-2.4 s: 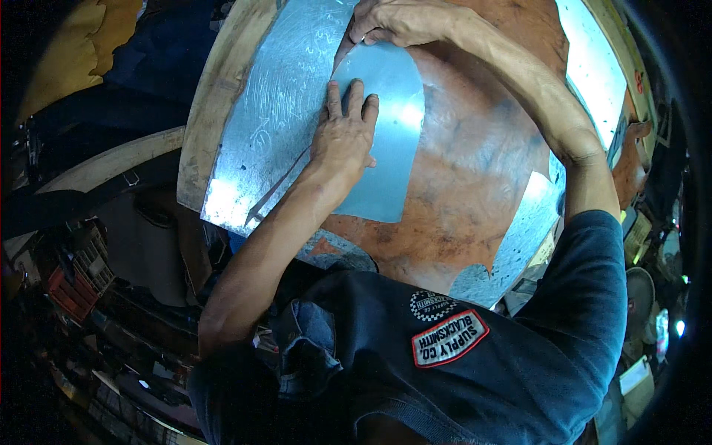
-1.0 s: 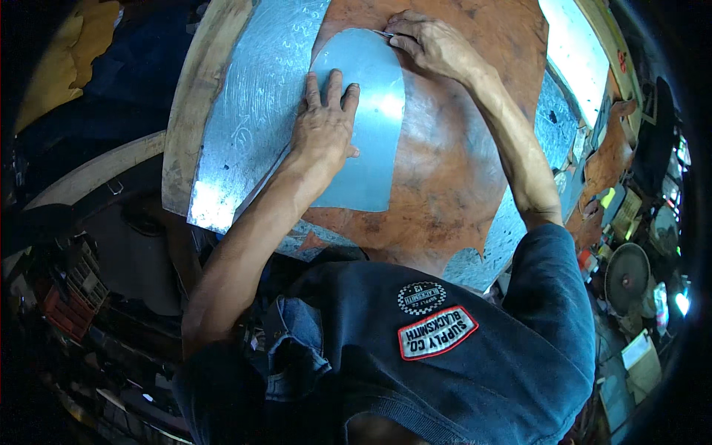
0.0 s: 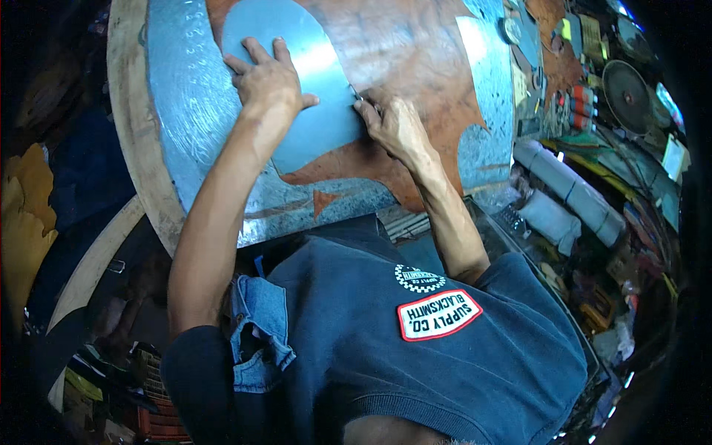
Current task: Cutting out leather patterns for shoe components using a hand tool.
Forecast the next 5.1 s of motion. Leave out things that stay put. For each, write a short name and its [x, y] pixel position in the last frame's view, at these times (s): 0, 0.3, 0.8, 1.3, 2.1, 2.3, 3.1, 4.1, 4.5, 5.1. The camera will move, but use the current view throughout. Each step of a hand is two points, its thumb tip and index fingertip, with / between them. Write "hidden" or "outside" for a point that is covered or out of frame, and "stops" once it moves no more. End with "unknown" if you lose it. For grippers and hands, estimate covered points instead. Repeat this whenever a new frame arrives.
small leather cutting knife: [357, 97] [379, 139] [388, 138] [292, 173] [310, 158] [328, 143] [375, 119] [392, 115] [386, 138] [457, 184]
arch-shaped template, metallic on one side and tan on the other: [295, 83] [295, 83] [295, 83] [295, 83] [295, 83] [295, 83] [295, 83] [294, 81] [293, 80] [441, 101]
left hand: [311, 99]/[274, 40] [308, 95]/[271, 37] [301, 99]/[273, 63] [278, 130]/[291, 80] [277, 118]/[290, 76] [274, 126]/[288, 80] [274, 129]/[285, 81] [282, 137]/[252, 111] [271, 121]/[277, 116] [231, 16]/[240, 11]
right hand: [361, 106]/[367, 102] [382, 145]/[386, 141] [392, 145]/[395, 142] [313, 170]/[297, 164] [333, 153]/[312, 150] [353, 140]/[332, 137] [388, 116]/[374, 114] [392, 119]/[383, 110] [378, 118]/[372, 111] [467, 159]/[466, 160]

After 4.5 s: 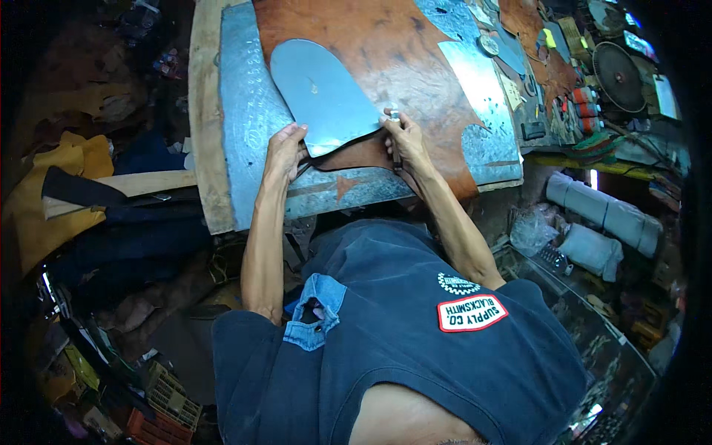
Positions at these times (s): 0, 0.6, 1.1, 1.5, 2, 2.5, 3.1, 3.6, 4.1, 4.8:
small leather cutting knife: [395, 136] [471, 184] [472, 183] [464, 181] [457, 175] [467, 186] [460, 226] [473, 225] [441, 189] [573, 151]
arch-shaped template, metallic on one side and tan on the other: [320, 95] [442, 113] [453, 105] [456, 111] [457, 119] [445, 107] [456, 146] [457, 146] [422, 106] [499, 125]
large brown leather hide: [373, 50] [373, 50] [373, 50] [373, 50] [373, 50] [373, 50] [359, 51] [363, 52] [348, 54] [352, 70]
arch-shaped brown leather piece: hidden [323, 112] [328, 96] outside [517, 69] stops
left hand: [305, 125]/[311, 124] [277, 55]/[284, 53] [323, 25]/[325, 23] outside [511, 97]/[508, 99] [297, 44]/[257, 41] [236, 2]/[219, 11] outside outside [433, 188]/[439, 157]
right hand: [384, 117]/[382, 117] [475, 157]/[475, 160] [470, 155]/[468, 161] [460, 164]/[458, 173] [453, 166]/[449, 173] [463, 167]/[460, 168] [472, 204]/[470, 202] [475, 203]/[475, 206] [445, 164]/[445, 169] [566, 130]/[567, 123]

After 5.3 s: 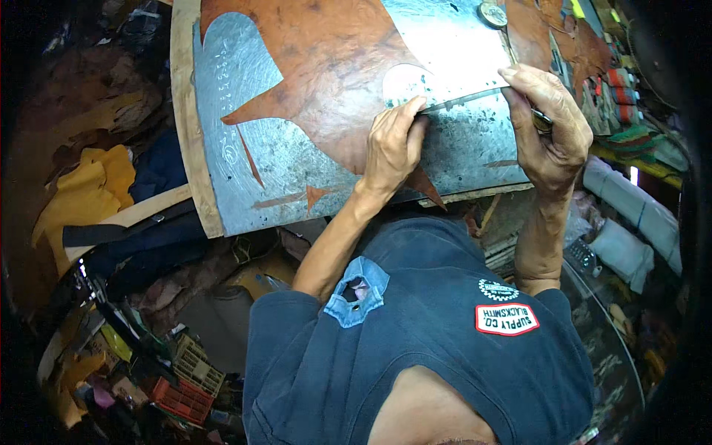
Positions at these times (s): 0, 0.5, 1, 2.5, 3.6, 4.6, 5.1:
small leather cutting knife: [538, 115] [449, 171] [440, 151] [403, 149] [391, 166] [390, 162] [381, 152]
arch-shaped template, metallic on one side and tan on the other: [462, 99] [377, 97] [371, 85] [342, 95] stops
left hand: [428, 125]/[423, 101] [349, 139]/[351, 133] [337, 119]/[345, 109] [310, 98]/[286, 63] [304, 99]/[282, 61] [300, 105]/[285, 73] [306, 96]/[306, 79]
right hand: [515, 89]/[514, 73] [437, 169]/[437, 145] [424, 149]/[422, 136] [389, 154]/[407, 130] [376, 168]/[395, 139] [382, 167]/[394, 138] [393, 161]/[382, 137]

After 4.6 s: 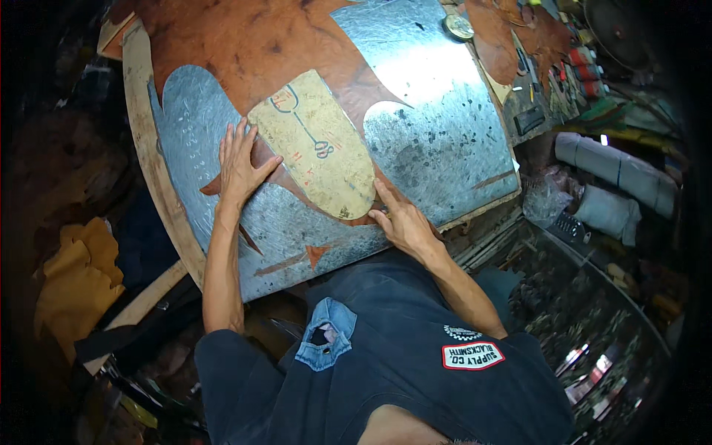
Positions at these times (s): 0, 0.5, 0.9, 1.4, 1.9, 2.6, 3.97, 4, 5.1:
small leather cutting knife: [382, 205] [374, 202] [270, 120] [268, 120] [272, 125] [304, 176] [362, 220] [363, 219] [388, 192]
left hand: [278, 159]/[256, 126] [285, 151]/[281, 132] [320, 88]/[305, 100] unknown
right hand: [375, 212]/[381, 179] [387, 209]/[372, 186] [279, 127]/[271, 116] [269, 123]/[269, 117] [275, 128]/[274, 120] [313, 185]/[311, 171] [370, 224]/[361, 212] [373, 224]/[363, 212] [403, 185]/[386, 187]

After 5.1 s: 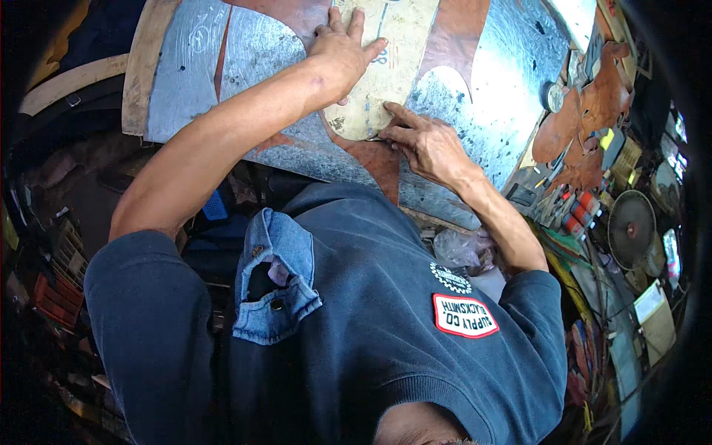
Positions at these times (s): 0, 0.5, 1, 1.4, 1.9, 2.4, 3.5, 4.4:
small leather cutting knife: [386, 139] [407, 122] [416, 98] outside outside outside [456, 12] [433, 32]
left hand: [339, 96]/[370, 42] [356, 85]/[377, 35] [336, 95]/[379, 40] [349, 77]/[367, 15] [349, 76]/[374, 7] unknown
right hand: [404, 145]/[389, 133] [427, 123]/[401, 116] [435, 100]/[416, 99] outside outside outside [460, 16]/[455, 6] [430, 31]/[434, 31]

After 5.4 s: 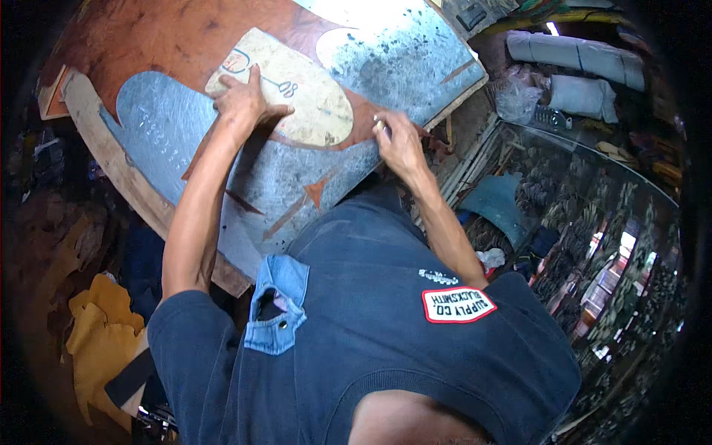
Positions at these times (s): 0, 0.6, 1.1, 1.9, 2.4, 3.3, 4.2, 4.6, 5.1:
small leather cutting knife: [382, 126] [407, 178] [459, 183] [358, 87] [361, 104] [423, 36] outside [373, 19] [320, 27]
arch-shaped template, metallic on one side and tan on the other: [284, 89] [284, 89] [284, 89] [284, 89] [267, 84] [214, 146] [214, 167] [200, 187] [195, 180]
arch-shaped brown leather piece: hidden hidden hidden hidden [337, 126] [375, 48] outside outside outside
long pointed brown leather scrap: [250, 139] [235, 122] [349, 136] hidden hidden hidden hidden hidden hidden
forked brown leather scrap: [365, 122] [354, 157] [442, 152] hidden hidden hidden hidden hidden hidden
left hand: [289, 113]/[249, 64] [223, 145]/[202, 133] [339, 187]/[332, 178] [321, 148]/[294, 122] [256, 133]/[242, 128] [216, 200]/[211, 197] [217, 216]/[213, 213] [203, 235]/[198, 238] [232, 116]/[217, 119]
right hand: [377, 128]/[380, 116] [390, 179]/[394, 162] [450, 176]/[450, 182] [343, 88]/[346, 89] [332, 70]/[336, 79] [413, 47]/[411, 47] outside [370, 23]/[364, 16] [327, 30]/[316, 17]

